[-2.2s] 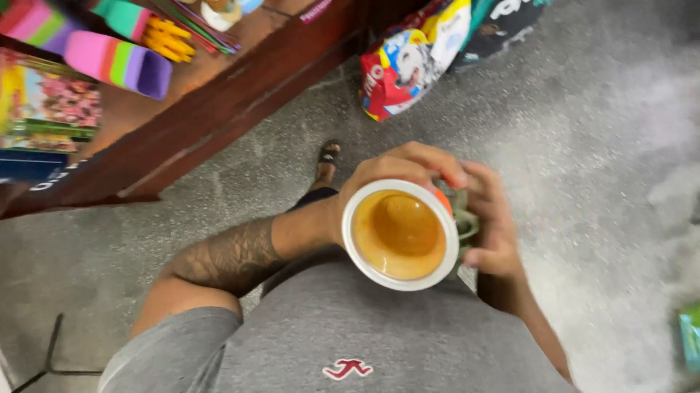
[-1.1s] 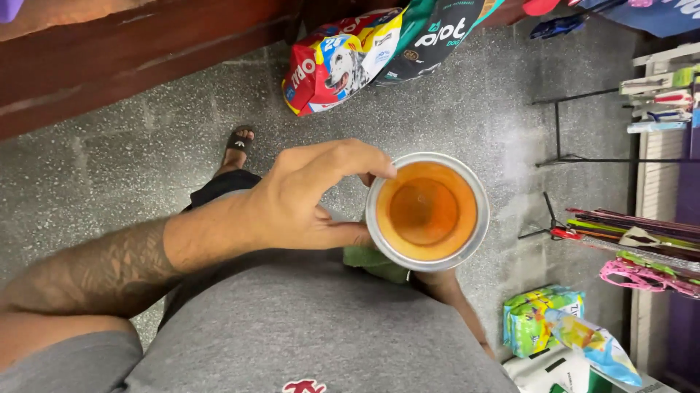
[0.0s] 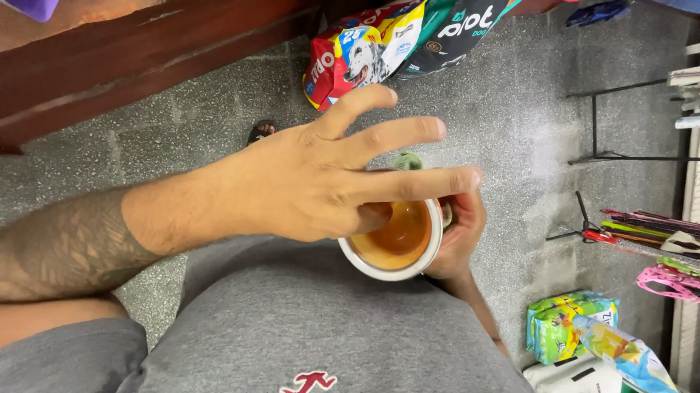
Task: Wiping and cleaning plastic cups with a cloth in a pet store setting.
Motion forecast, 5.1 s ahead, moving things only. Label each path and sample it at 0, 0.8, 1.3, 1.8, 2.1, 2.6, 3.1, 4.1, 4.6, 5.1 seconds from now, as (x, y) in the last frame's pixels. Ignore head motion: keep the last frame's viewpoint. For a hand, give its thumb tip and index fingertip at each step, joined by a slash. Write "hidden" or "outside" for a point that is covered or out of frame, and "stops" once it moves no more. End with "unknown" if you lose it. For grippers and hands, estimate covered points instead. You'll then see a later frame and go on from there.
orange mate cup with metal rim: (392, 231) (382, 243) (376, 245) (354, 209) (341, 130) (338, 51) (325, 47) (333, 21) (380, 66) (411, 88)
green cloth: (408, 162) (428, 231) (398, 293) (379, 266) (354, 210) (420, 108) (339, 88) (364, 68) (392, 116) (417, 138)
left hand: (404, 195)/(383, 200) (385, 228)/(395, 230) (390, 279)/(421, 207) (363, 248)/(389, 173) (348, 177)/(366, 111) (332, 89)/(362, 28) (315, 65)/(357, 29) (316, 49)/(370, 1) (371, 88)/(413, 42) (408, 111)/(440, 63)
right hand: (422, 185)/(431, 184) (379, 259)/(408, 199) (379, 268)/(400, 198) (356, 225)/(379, 165) (354, 208)/(339, 163) (420, 126)/(434, 104) (309, 84)/(326, 67) (349, 91)/(357, 42) (391, 92)/(377, 96) (389, 150)/(390, 114)

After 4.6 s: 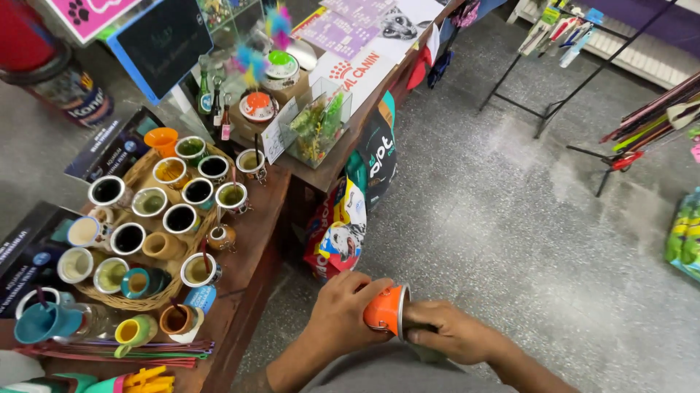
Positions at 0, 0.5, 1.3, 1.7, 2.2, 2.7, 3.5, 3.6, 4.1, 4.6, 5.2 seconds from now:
orange mate cup with metal rim: (385, 310) (415, 311) (455, 314) (458, 303) (438, 294) (439, 278) (457, 306) (456, 317) (461, 314) (456, 317) (450, 308)
green cloth: (422, 341) (448, 330) (471, 338) (475, 326) (443, 311) (463, 293) (501, 277) (493, 276) (504, 301) (487, 301) (473, 320)
left hand: (391, 324)/(390, 283) (426, 321)/(416, 284) (441, 302)/(464, 289) (447, 299)/(463, 286) (448, 325)/(449, 279) (436, 273)/(447, 256) (480, 320)/(457, 276) (481, 331)/(458, 282) (491, 343)/(468, 285) (474, 333)/(466, 289) (458, 316)/(457, 281)
right hand: (409, 332)/(401, 331) (443, 365)/(416, 326) (457, 377)/(435, 331) (470, 371)/(458, 336) (434, 315)/(435, 301) (442, 298)/(437, 285) (520, 296)/(522, 278) (504, 297)/(522, 266) (523, 309)/(500, 293) (463, 316)/(461, 277) (459, 302)/(457, 276)

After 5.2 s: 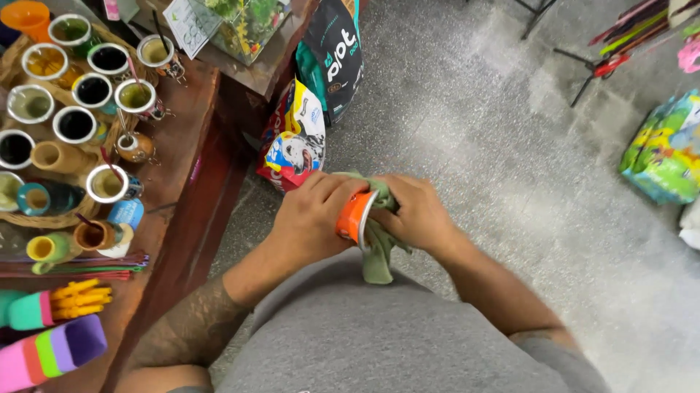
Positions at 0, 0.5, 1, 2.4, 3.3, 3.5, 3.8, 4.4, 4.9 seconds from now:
orange mate cup with metal rim: (354, 217) (350, 205) (355, 232) (354, 201) (346, 188) (337, 186) (344, 169) (338, 205) (339, 191)
green cloth: (378, 229) (372, 231) (379, 214) (359, 262) (426, 213) (383, 177) (343, 239) (366, 215) (358, 229)
left hand: (364, 226)/(362, 189) (349, 203)/(356, 175) (352, 201)/(362, 188) (332, 166)/(344, 163) (354, 201)/(341, 154) (341, 179)/(336, 153) (318, 148)/(325, 145) (324, 225)/(340, 191) (323, 192)/(332, 169)
right hand: (365, 211)/(367, 184) (360, 202)/(368, 199) (377, 222)/(383, 216) (363, 203)/(372, 212) (392, 259)/(405, 227) (365, 224)/(361, 203) (353, 186)/(358, 201) (365, 224)/(383, 229) (341, 266)/(332, 222)

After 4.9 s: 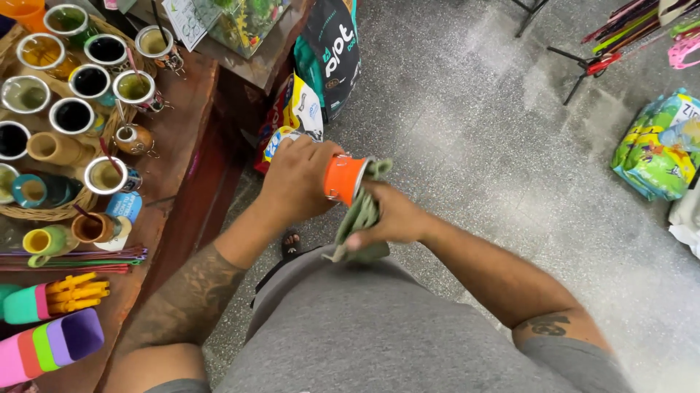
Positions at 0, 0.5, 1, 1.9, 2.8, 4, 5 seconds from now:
orange mate cup with metal rim: (345, 180) (333, 187) (349, 173) (334, 169) (325, 162) (305, 215) (221, 194)
green cloth: (363, 218) (364, 180) (348, 220) (411, 173) (413, 173) (348, 211) (271, 181)
left hand: (329, 181)/(338, 158) (334, 214)/(336, 186) (332, 161)/(336, 155) (335, 208)/(336, 177) (331, 169)/(317, 136) (313, 213)/(303, 183) (254, 203)/(227, 164)
right hand: (347, 255)/(337, 212) (361, 206)/(346, 195) (345, 173)/(344, 185) (411, 188)/(397, 170) (455, 129)/(426, 135) (347, 263)/(327, 231) (278, 231)/(300, 212)

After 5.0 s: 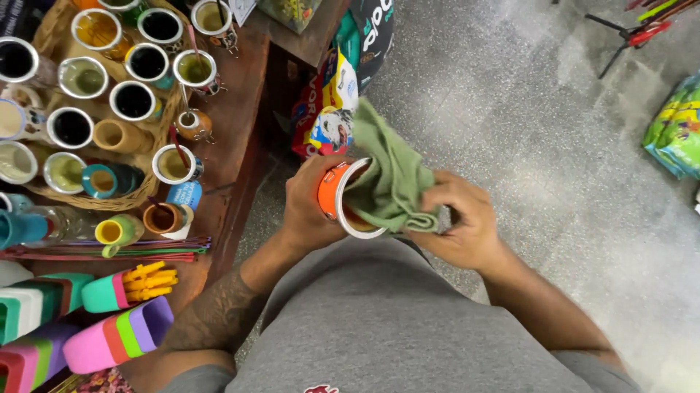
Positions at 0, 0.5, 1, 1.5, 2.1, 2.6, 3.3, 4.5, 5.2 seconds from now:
orange mate cup with metal rim: (345, 194) (397, 180) (431, 190) (468, 194) (471, 178) (460, 180) (470, 176) (460, 161) (381, 171)
green cloth: (392, 180) (407, 222) (476, 188) (533, 202) (522, 195) (481, 211) hidden (460, 224) (397, 201)
left hand: (377, 203)/(352, 163) (412, 190)/(391, 152) (452, 202)/(439, 164) (480, 208)/(474, 165) (469, 188)/(472, 151) (456, 191)/(460, 154) (453, 168)/(468, 145) (447, 139)/(456, 134) (388, 180)/(376, 151)
right hand: (402, 232)/(424, 213) (448, 222)/(435, 212) (485, 217)/(481, 208) (515, 237)/(507, 199) (521, 215)/(514, 191) (474, 226)/(461, 196) (468, 214)/(463, 191) (459, 177)/(444, 173) (387, 212)/(394, 166)

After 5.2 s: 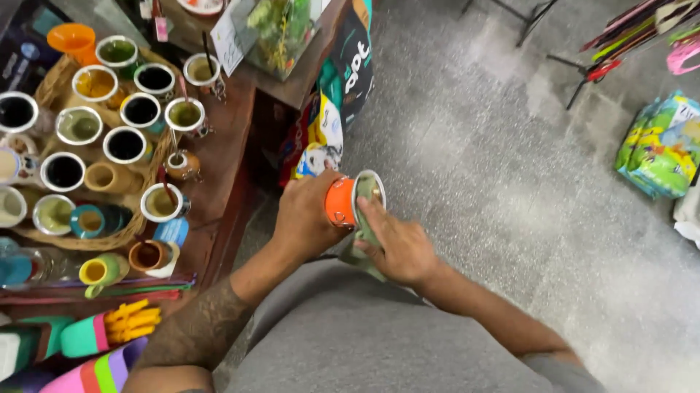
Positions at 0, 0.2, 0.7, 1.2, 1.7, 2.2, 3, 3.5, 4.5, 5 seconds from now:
orange mate cup with metal rim: (350, 202) (325, 189) (369, 226) (376, 191) (426, 200) (438, 204) (460, 219) (442, 183) (449, 188) (433, 173)
green cloth: (366, 229) (357, 226) (381, 184) (440, 218) (460, 196) (478, 173) (491, 193) (454, 187) (487, 184) (481, 189)
left hand: (357, 210)/(345, 183) (343, 210)/(324, 176) (383, 244)/(376, 199) (396, 203)/(367, 172) (458, 231)/(437, 181) (416, 191)/(439, 188) (482, 264)/(482, 220) (449, 207)/(434, 164) (449, 200)/(430, 153) (420, 157)/(433, 147)
right hand: (358, 240)/(362, 197) (370, 212)/(374, 171) (381, 202)/(386, 171) (453, 203)/(444, 198) (446, 234)/(466, 173) (475, 186)/(470, 168) (511, 227)/(479, 210) (448, 207)/(454, 181) (459, 188)/(466, 168) (472, 223)/(479, 189)

